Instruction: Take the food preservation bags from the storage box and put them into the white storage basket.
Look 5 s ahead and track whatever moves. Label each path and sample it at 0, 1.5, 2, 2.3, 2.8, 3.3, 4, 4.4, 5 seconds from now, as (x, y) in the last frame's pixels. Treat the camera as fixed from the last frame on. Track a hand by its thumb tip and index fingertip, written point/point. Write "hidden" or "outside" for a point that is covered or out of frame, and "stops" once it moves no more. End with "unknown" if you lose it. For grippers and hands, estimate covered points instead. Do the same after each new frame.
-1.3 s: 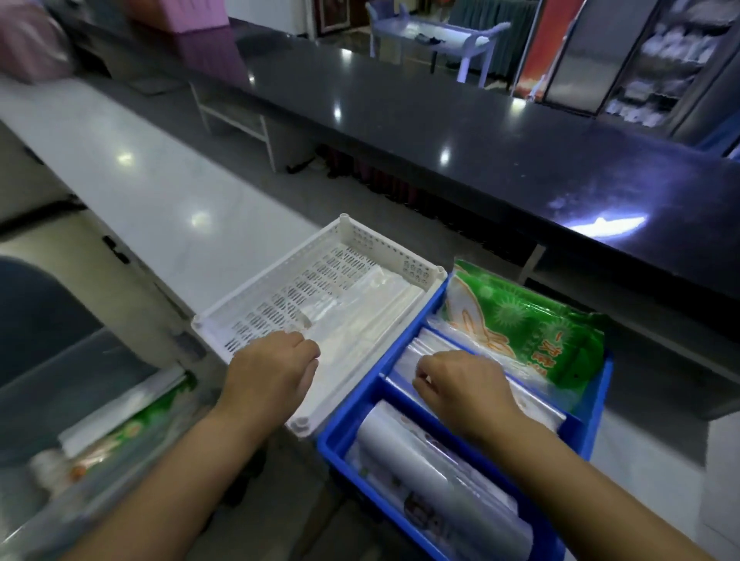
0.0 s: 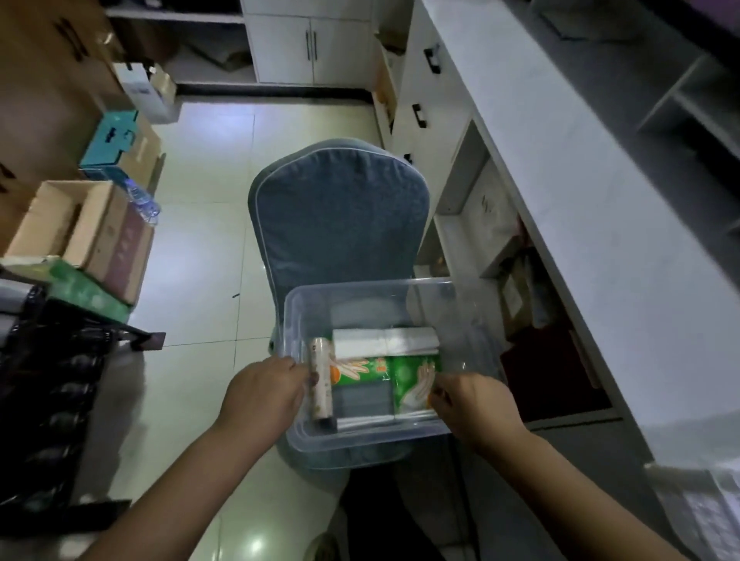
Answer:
narrow rubber-banded bundle of white bags: (379, 421) (357, 370) (362, 321) (346, 286) (337, 282) (357, 278) (677, 320) outside outside
wide rubber-banded bundle of white bags: (385, 341) (385, 341) (385, 341) (385, 341) (383, 330) (411, 331) outside outside outside
left hand: (301, 381)/(306, 377) (336, 354)/(338, 348) (362, 329)/(351, 322) (326, 304)/(324, 301) (318, 295)/(314, 295) (323, 292)/(323, 288) (608, 330)/(615, 322) outside outside
right hand: (431, 389)/(441, 397) (381, 373)/(380, 370) (365, 312)/(361, 314) (389, 351)/(388, 346) (385, 326)/(379, 324) (412, 325)/(412, 328) outside outside outside

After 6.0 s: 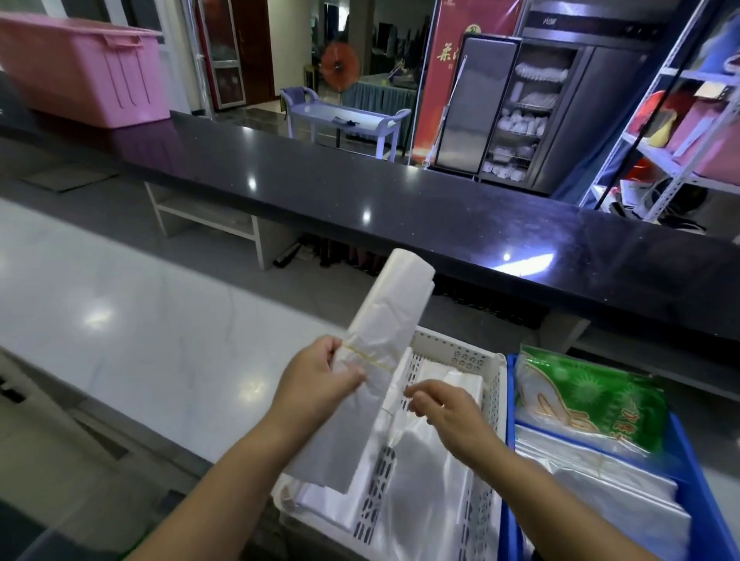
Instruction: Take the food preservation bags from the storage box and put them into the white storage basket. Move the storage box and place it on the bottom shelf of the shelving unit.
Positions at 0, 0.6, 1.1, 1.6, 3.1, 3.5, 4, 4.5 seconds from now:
clear plastic storage box: (92, 538) (92, 538) (92, 538) (92, 538) (92, 538) (92, 538) (92, 538) outside
wide rubber-banded bundle of white bags: (364, 368) (345, 374) (387, 410) (414, 434) (409, 415) stops
loose flat stack of translucent bags: (430, 474) (435, 466) (460, 481) (460, 480) (454, 443) stops
left hand: (363, 375)/(355, 362) (339, 376)/(332, 368) (382, 400)/(372, 398) (408, 422)/(393, 408) (346, 478)/(350, 481) outside outside outside
right hand: (414, 395)/(400, 397) (414, 464)/(389, 444) (445, 469)/(445, 465) (462, 467)/(456, 465) (379, 462)/(364, 462) outside outside outside

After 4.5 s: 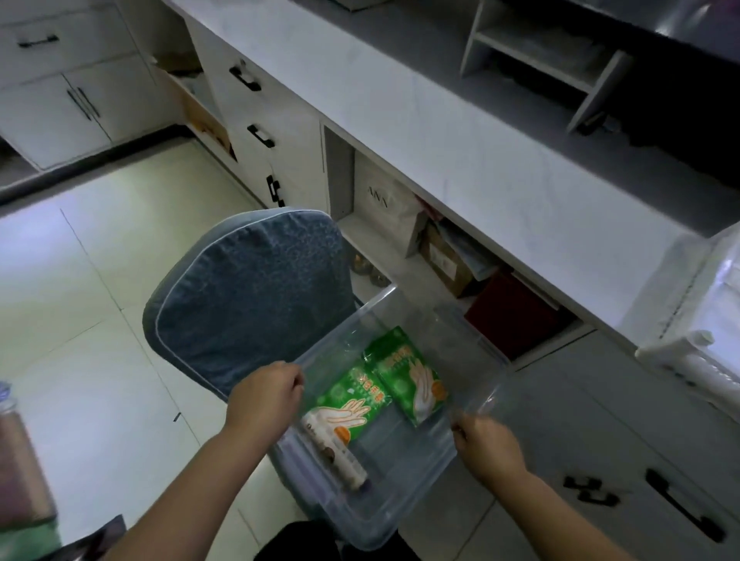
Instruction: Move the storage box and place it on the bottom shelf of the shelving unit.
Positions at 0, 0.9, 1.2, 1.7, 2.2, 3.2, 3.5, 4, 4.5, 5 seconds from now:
clear plastic storage box: (379, 411) (371, 422) (381, 450) outside outside outside outside outside outside outside
left hand: (297, 379)/(301, 382) (325, 344)/(321, 338) (344, 360)/(339, 353) (455, 518)/(452, 503) outside outside outside outside outside outside
right hand: (459, 426)/(456, 430) (430, 473)/(438, 439) (444, 509)/(459, 478) outside outside unknown

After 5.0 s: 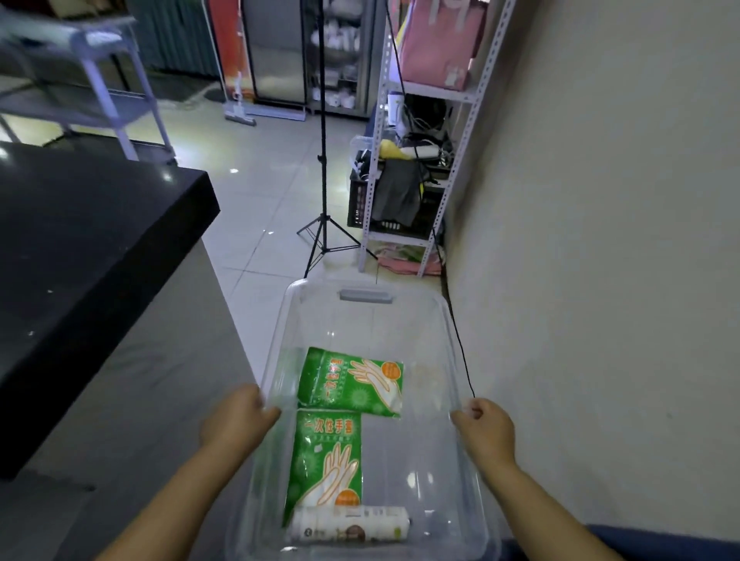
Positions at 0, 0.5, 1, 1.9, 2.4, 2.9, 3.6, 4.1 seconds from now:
clear plastic storage box: (364, 422) (347, 287) (325, 208) (218, 145) (170, 108) (183, 77) (221, 54) (274, 70)
left hand: (275, 406)/(258, 414) (280, 301)/(270, 302) (269, 225)/(264, 227) (174, 160)/(170, 159) (129, 117)/(121, 115) (148, 84)/(141, 80) (202, 58)/(197, 55) (262, 72)/(258, 69)
right hand: (456, 417)/(471, 425) (410, 283)/(421, 280) (375, 204)/(380, 202) (259, 142)/(262, 138) (217, 114)/(219, 113) (224, 85)/(224, 83) (256, 71)/(253, 69) (297, 90)/(294, 89)

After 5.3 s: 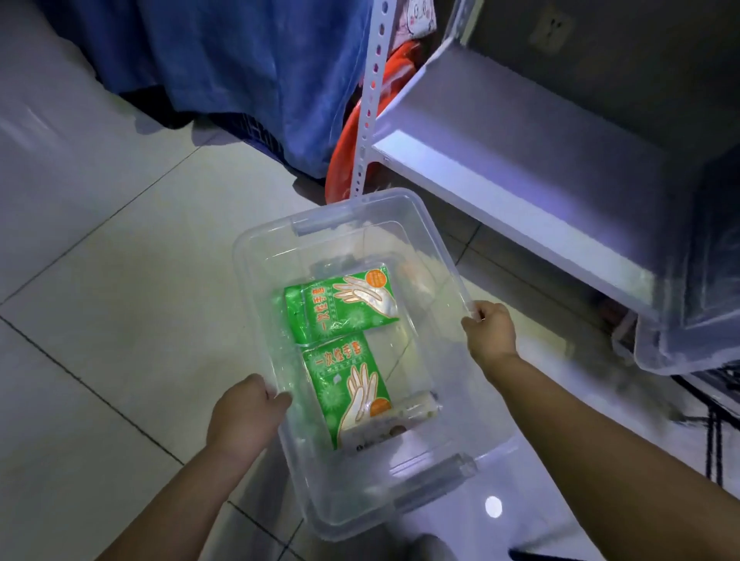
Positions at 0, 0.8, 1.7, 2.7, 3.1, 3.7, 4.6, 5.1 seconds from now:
clear plastic storage box: (370, 359) (377, 397) (377, 397) (377, 397) (372, 399) (338, 360) (326, 345) (321, 343)
clear plastic box lid: (694, 272) outside (477, 306) (381, 351) (373, 346) (335, 312) (320, 297) (315, 296)
left hand: (284, 390)/(274, 403) (460, 295)/(440, 292) (384, 248)/(381, 247) (294, 347)/(264, 345) (300, 368)/(282, 363) (298, 361)/(252, 307) (387, 406)/(395, 352) (385, 407)/(394, 355)
right hand: (467, 317)/(463, 311) outside (401, 435)/(438, 419) (481, 350)/(487, 355) (489, 366)/(498, 383) (480, 321)/(496, 316) (416, 406)/(433, 399) (415, 404)/(446, 391)

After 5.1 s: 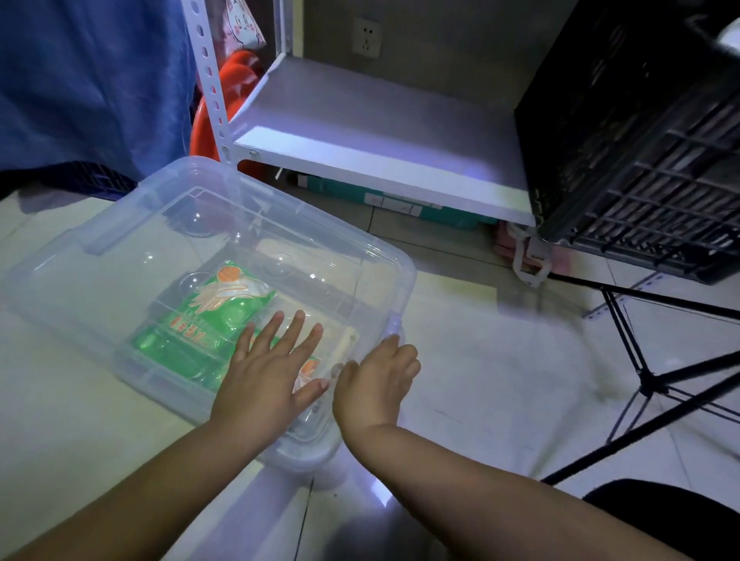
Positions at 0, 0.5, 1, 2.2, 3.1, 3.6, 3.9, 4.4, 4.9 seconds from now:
clear plastic storage box: (225, 318) (238, 335) (259, 327) (260, 343) (348, 241) (439, 157) (433, 129) (408, 51) outside
clear plastic box lid: (217, 303) (236, 321) (274, 312) (259, 331) (350, 211) (432, 135) (419, 76) outside outside
left hand: (330, 374)/(320, 317) (242, 306)/(235, 268) (126, 272)/(74, 290) (183, 423)/(123, 447) (131, 147)/(109, 129) outside outside/(252, 2) (344, 192)/(358, 99) outside
right hand: (361, 361)/(387, 337) (396, 327)/(403, 280) (221, 312)/(220, 276) (340, 224)/(338, 210) (498, 171)/(526, 192) (599, 107)/(619, 141) (578, 83)/(571, 122) (537, 42)/(531, 81) (448, 17)/outside

